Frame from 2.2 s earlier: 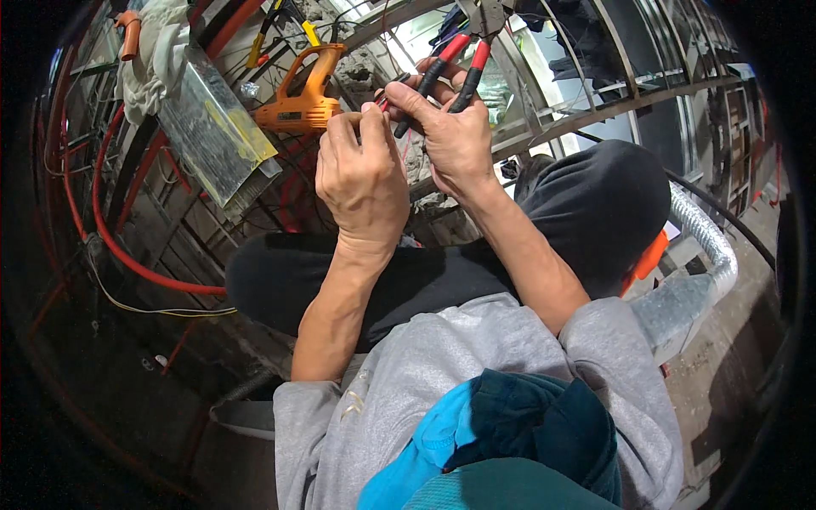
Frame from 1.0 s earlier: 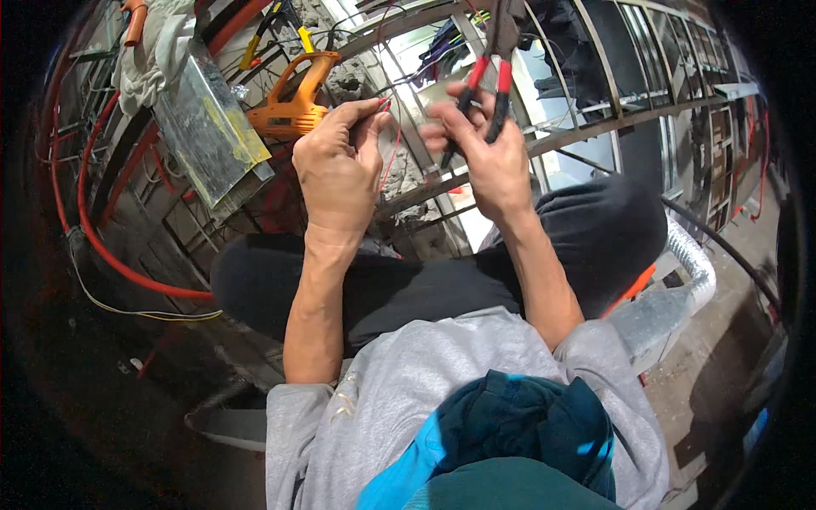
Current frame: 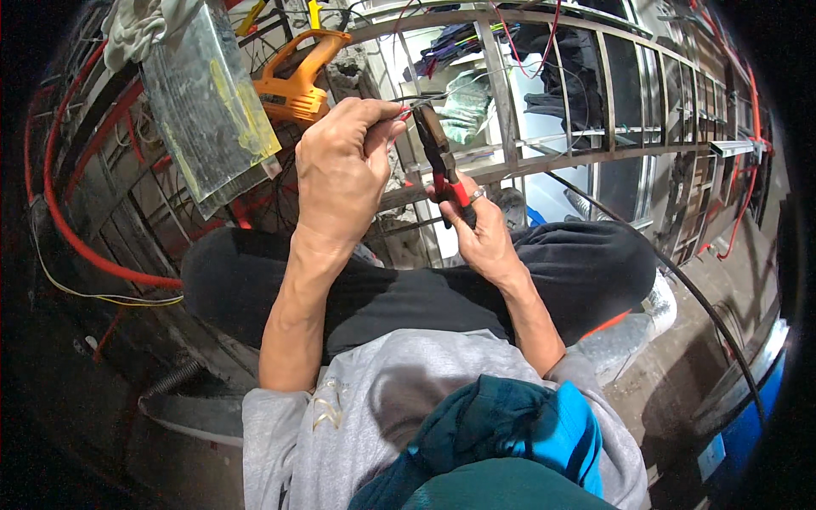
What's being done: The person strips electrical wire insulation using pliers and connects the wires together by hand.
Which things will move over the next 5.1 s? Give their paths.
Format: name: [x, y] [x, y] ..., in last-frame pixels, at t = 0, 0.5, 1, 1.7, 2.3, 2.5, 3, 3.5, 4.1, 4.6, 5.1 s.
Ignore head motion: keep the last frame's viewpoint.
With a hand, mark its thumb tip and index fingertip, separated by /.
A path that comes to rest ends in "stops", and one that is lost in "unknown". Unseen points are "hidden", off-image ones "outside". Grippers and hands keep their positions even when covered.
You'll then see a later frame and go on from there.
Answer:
red-and-black handled pliers: [442, 166] [439, 163] [439, 161] [438, 166] [438, 163] [440, 162] [437, 160] [431, 156] stops
thin red and black wires: [403, 115] [398, 113] [397, 113] [395, 116] [395, 118] [397, 118] [394, 115] [385, 116] stops
left hand: [388, 126]/[397, 108] [387, 125]/[392, 107] [380, 128]/[390, 109] [379, 130]/[386, 110] [374, 133]/[387, 111] [383, 131]/[390, 118] [391, 125]/[391, 116] [384, 125]/[379, 118] stops
right hand: [440, 211]/[441, 172] [443, 205]/[447, 156] [457, 206]/[450, 156] [447, 210]/[450, 163] [467, 213]/[458, 162] [471, 213]/[460, 161] [450, 204]/[450, 156] [462, 199]/[448, 152] [460, 188]/[448, 146] [459, 195]/[448, 146] [464, 196]/[447, 152]

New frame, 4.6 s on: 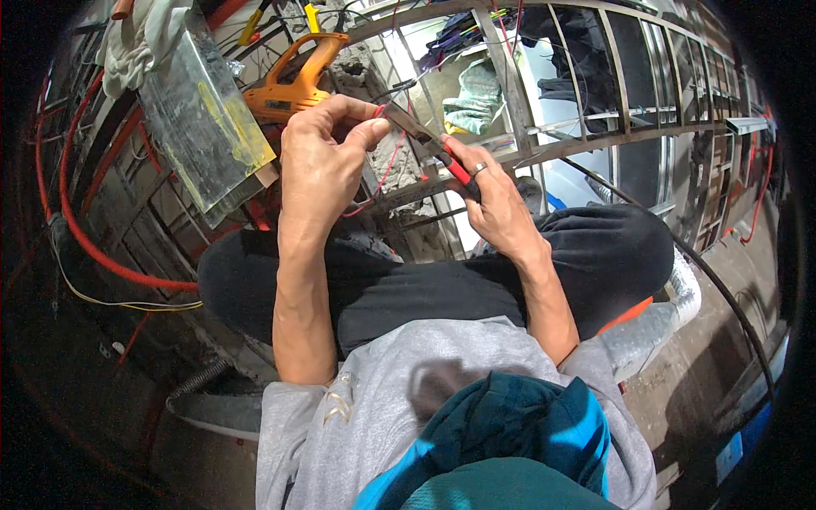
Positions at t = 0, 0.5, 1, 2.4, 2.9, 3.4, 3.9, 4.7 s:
red-and-black handled pliers: [436, 148] [434, 147] [433, 149] [436, 144] [436, 143] [437, 150] [422, 160] [423, 162]
thin red and black wires: [380, 112] [379, 114] [376, 115] [381, 109] [381, 98] [382, 109] [384, 127] [379, 141]
left hand: [384, 124]/[378, 118] [383, 125]/[378, 121] [376, 124]/[368, 118] [382, 119]/[376, 114] [384, 106]/[383, 104] [378, 114]/[387, 114] [376, 119]/[387, 130] [375, 139]/[380, 140]
right hand: [468, 187]/[452, 138] [473, 188]/[451, 144] [472, 191]/[450, 146] [477, 186]/[458, 140] [456, 188]/[438, 138] [457, 188]/[447, 142] [457, 204]/[431, 148] [434, 195]/[429, 152]

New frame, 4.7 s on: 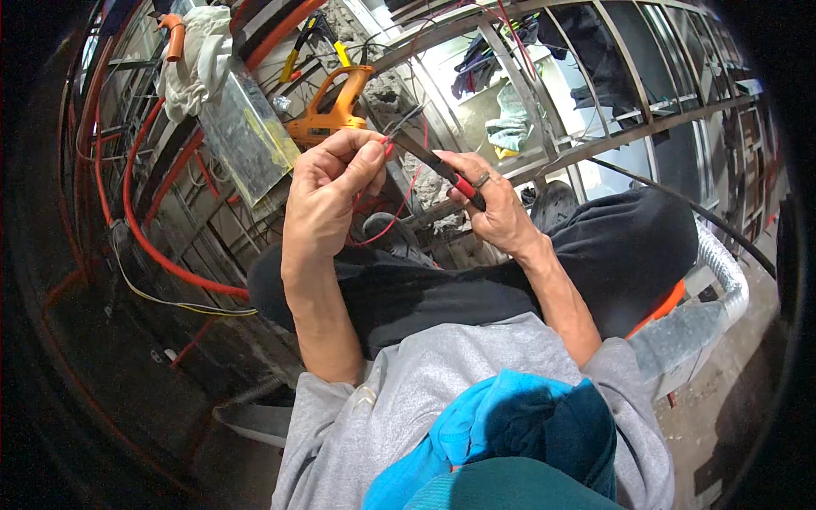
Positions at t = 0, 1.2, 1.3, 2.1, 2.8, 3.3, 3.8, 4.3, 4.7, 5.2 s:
red-and-black handled pliers: [439, 166] [446, 161] [446, 162] [456, 157] [463, 162] [468, 167] [492, 171] [474, 165] stops
thin red and black wires: [386, 144] [390, 141] [390, 141] [402, 131] [402, 141] [409, 141] [429, 124] [418, 127] stops
left hand: [381, 142]/[388, 144] [382, 139]/[393, 140] [382, 138]/[393, 140] [390, 129]/[403, 135] [390, 138]/[407, 152] [398, 139]/[415, 150] [423, 127]/[430, 131] [414, 133]/[420, 132] stops
right hand: [454, 196]/[442, 155] [474, 191]/[447, 152] [474, 191]/[447, 152] [469, 187]/[446, 162] [468, 181]/[451, 144] [480, 194]/[455, 156] [504, 211]/[490, 164] [491, 208]/[479, 160] [494, 207]/[481, 163] [505, 204]/[482, 161]

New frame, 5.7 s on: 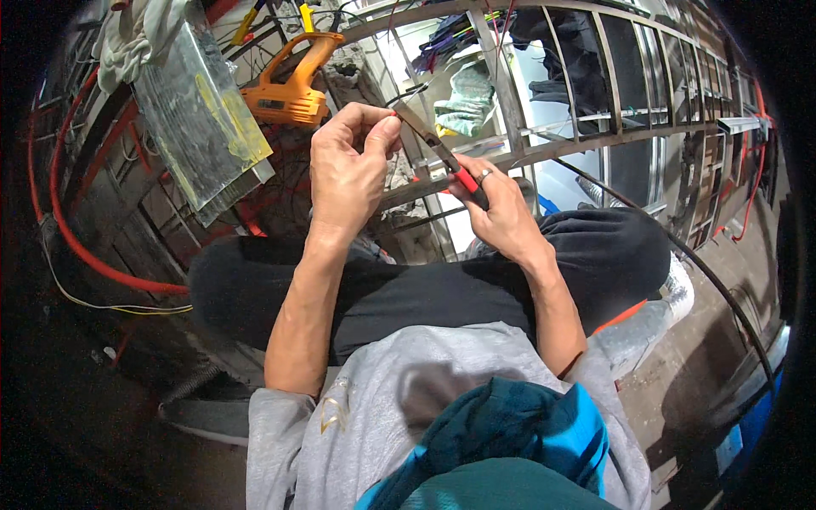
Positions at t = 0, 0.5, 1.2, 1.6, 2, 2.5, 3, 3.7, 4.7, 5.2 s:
red-and-black handled pliers: [444, 153] [441, 156] [444, 154] [456, 155] [459, 154] [455, 152] [450, 150] [444, 142] [482, 145] [509, 78]
thin red and black wires: [394, 112] [396, 118] [402, 116] [412, 110] [415, 108] [415, 107] [407, 107] [403, 111] [385, 95] [390, 102]
left hand: [399, 118]/[398, 121] [401, 117]/[398, 121] [400, 115]/[396, 118] [408, 115]/[405, 117] [409, 115]/[404, 117] [410, 112]/[407, 112] [407, 110]/[404, 114] [400, 111]/[399, 110] [386, 107]/[376, 94] [392, 114]/[382, 103]
right hand: [468, 196]/[454, 158] [461, 195]/[452, 167] [456, 196]/[462, 169] [467, 200]/[474, 177] [470, 201]/[477, 176] [481, 206]/[469, 174] [472, 195]/[468, 159] [472, 185]/[465, 150] [532, 200]/[517, 144] [603, 89]/[516, 18]

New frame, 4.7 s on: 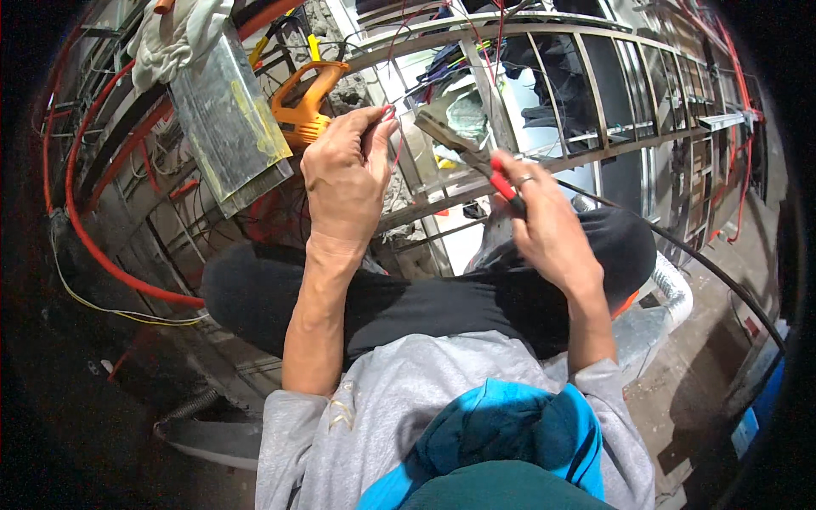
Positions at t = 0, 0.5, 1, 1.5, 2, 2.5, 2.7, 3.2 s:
red-and-black handled pliers: [474, 158] [491, 92] [474, 80] [473, 78] [476, 83] [471, 83] [471, 85] [477, 93]
thin red and black wires: [389, 113] [393, 118] [386, 123] [386, 124] [390, 127] [389, 132] stops
left hand: [391, 123]/[382, 113] [396, 129]/[387, 120] [390, 133]/[379, 122] [386, 133]/[378, 122] [389, 137]/[380, 131] [387, 141]/[382, 137] stops
right hand: [522, 205]/[504, 154] [572, 94]/[491, 41] [535, 52]/[456, 12] [553, 50]/[461, 24] [521, 55]/[472, 24] [510, 54]/[474, 30] [510, 56]/[477, 33] [523, 74]/[469, 35]

